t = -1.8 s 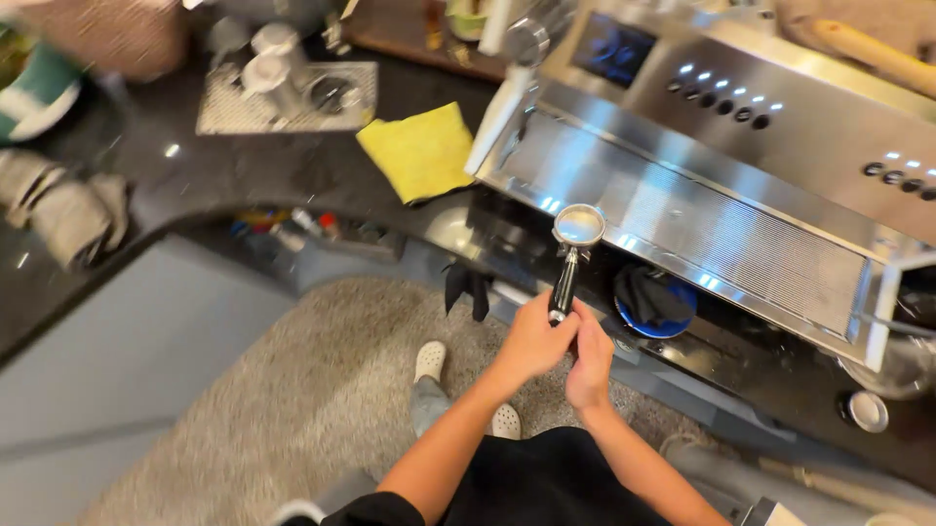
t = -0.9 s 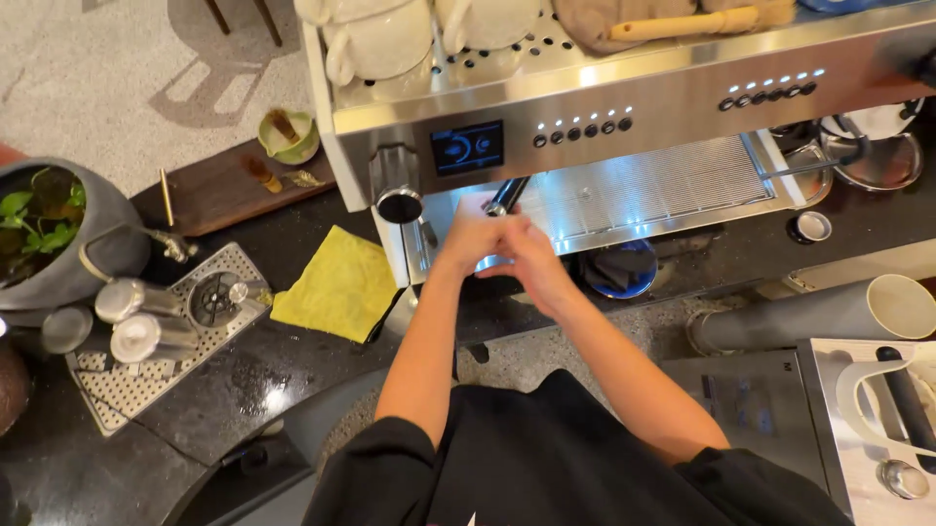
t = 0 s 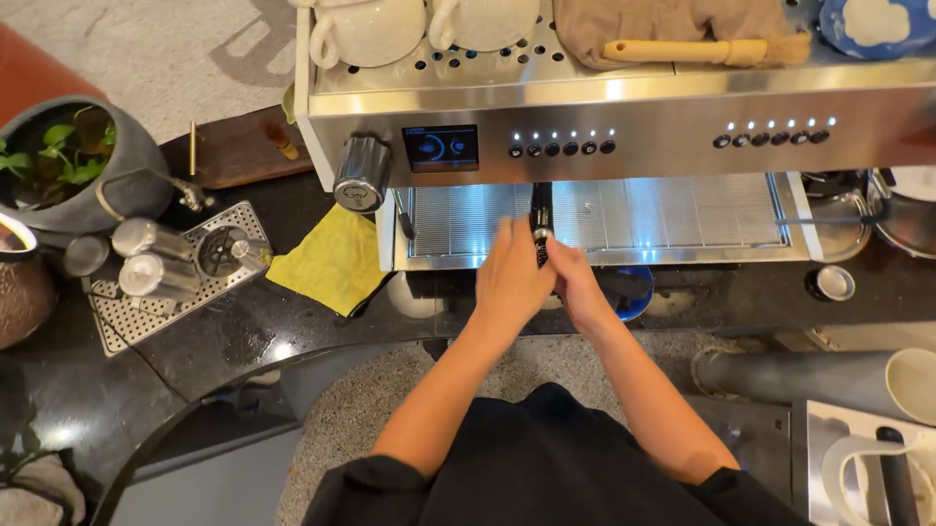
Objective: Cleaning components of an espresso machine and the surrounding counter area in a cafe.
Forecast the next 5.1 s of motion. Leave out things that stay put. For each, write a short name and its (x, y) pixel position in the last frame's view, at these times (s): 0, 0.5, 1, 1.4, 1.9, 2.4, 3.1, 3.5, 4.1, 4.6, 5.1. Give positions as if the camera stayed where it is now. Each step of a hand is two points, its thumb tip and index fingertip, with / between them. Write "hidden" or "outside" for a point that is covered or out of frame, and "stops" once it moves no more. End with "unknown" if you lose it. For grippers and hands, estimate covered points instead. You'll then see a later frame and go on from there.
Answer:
left hand: (561, 243)/(532, 218) (601, 207)/(589, 156) (610, 224)/(584, 165) (606, 219)/(587, 160) (619, 221)/(587, 161) (631, 229)/(589, 158) (677, 369)/(665, 344) (711, 419)/(709, 415) outside outside outside
right hand: (558, 242)/(540, 244) (612, 262)/(564, 281) (624, 294)/(579, 310) (608, 303)/(563, 312) (625, 295)/(583, 310) (636, 293)/(595, 311) (619, 324)/(587, 323) (685, 426)/(667, 417) outside outside outside

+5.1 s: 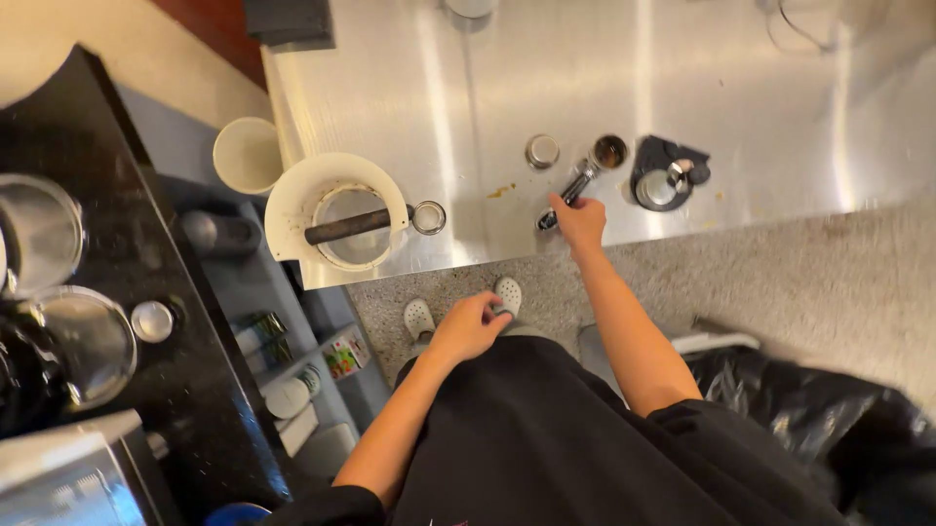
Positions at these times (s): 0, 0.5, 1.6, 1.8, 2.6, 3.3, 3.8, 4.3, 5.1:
black-handled portafilter: (588, 172) (544, 170) (245, 316) (249, 336) outside outside outside outside outside
shiny blind filter basket: (152, 321) (152, 321) (211, 303) (217, 330) outside hidden hidden hidden hidden
left hand: (508, 318)/(499, 305) (461, 321)/(451, 314) (213, 328)/(182, 322) (216, 345)/(187, 350) outside outside outside outside outside
right hand: (552, 195)/(566, 206) (534, 213)/(539, 216) (302, 325)/(300, 313) (307, 333)/(299, 321) outside outside outside outside outside

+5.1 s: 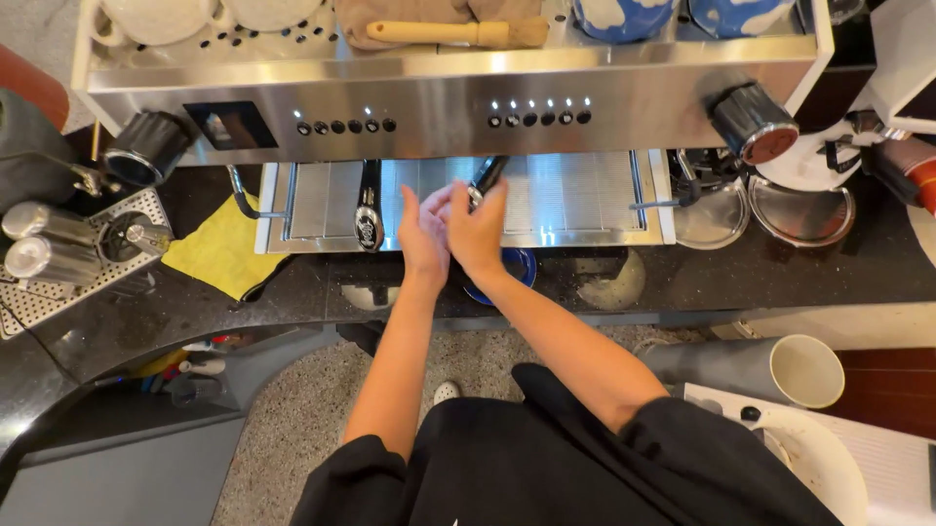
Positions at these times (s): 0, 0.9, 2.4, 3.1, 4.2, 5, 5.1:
black-handled portafilter: (487, 178) (524, 171) (531, 192) stops
small white paper packet: hidden hidden hidden hidden hidden (203, 340) (76, 372)
left hand: (401, 187)/(457, 179) (589, 193)/(557, 131) (410, 441)/(406, 438) (378, 444)/(381, 436) (390, 491)/(382, 474) (187, 368)/(191, 363) (74, 400)/(70, 390)
right hand: (458, 183)/(478, 170) (534, 216)/(528, 225) (443, 393)/(434, 395) (422, 414)/(417, 419) (455, 425)/(448, 425) (458, 392)/(455, 396) (450, 390)/(446, 393)

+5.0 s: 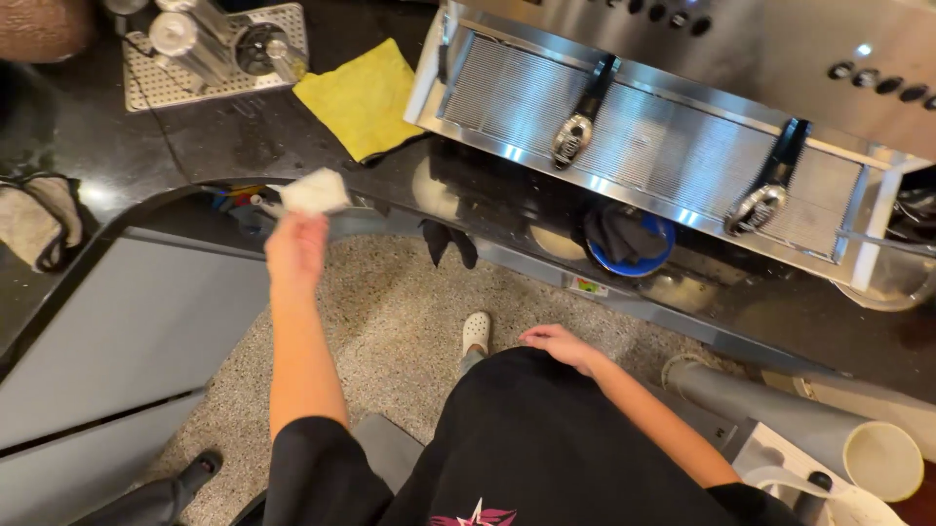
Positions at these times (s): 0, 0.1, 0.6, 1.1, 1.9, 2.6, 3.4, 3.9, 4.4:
small white paper packet: (314, 193) (198, 177) outside outside hidden hidden hidden hidden hidden
left hand: (298, 215)/(301, 210) (197, 203)/(194, 192) (469, 298)/(466, 283) (491, 280)/(496, 282) (662, 360)/(656, 366) outside outside outside outside
right hand: (528, 340)/(521, 341) (522, 335)/(514, 335) (483, 306)/(481, 311) (525, 274)/(518, 278) (691, 385)/(678, 374) outside outside outside outside

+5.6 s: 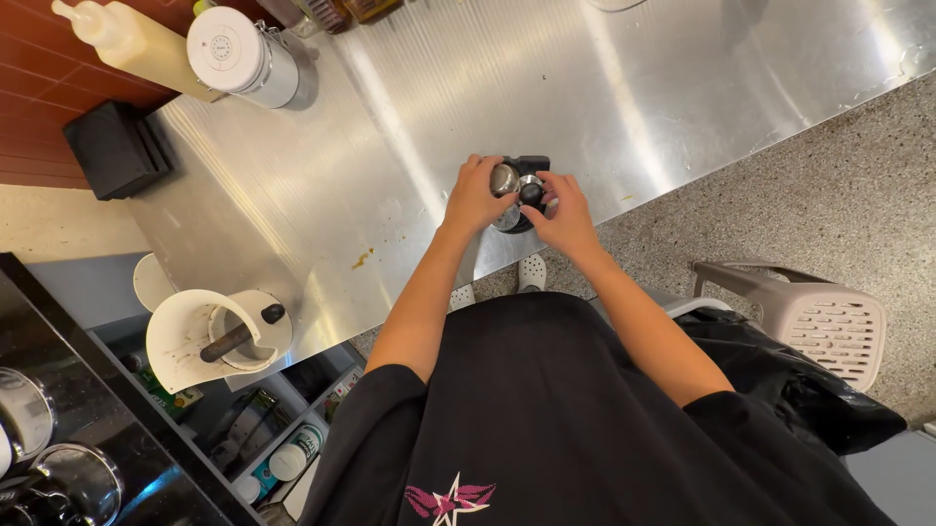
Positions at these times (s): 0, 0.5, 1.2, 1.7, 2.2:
metal filter basket: (503, 180) (494, 181) (489, 181) (634, 105) outside
black tamping stand with tamper: (522, 193) (510, 191) (508, 188) (630, 126) (876, 72)
left hand: (518, 199)/(501, 163) (505, 175)/(474, 165) (497, 175)/(480, 173) (644, 102)/(611, 99) outside/(902, 19)
right hand: (524, 210)/(537, 175) (522, 189)/(553, 167) (512, 199)/(546, 172) (659, 122)/(683, 113) outside

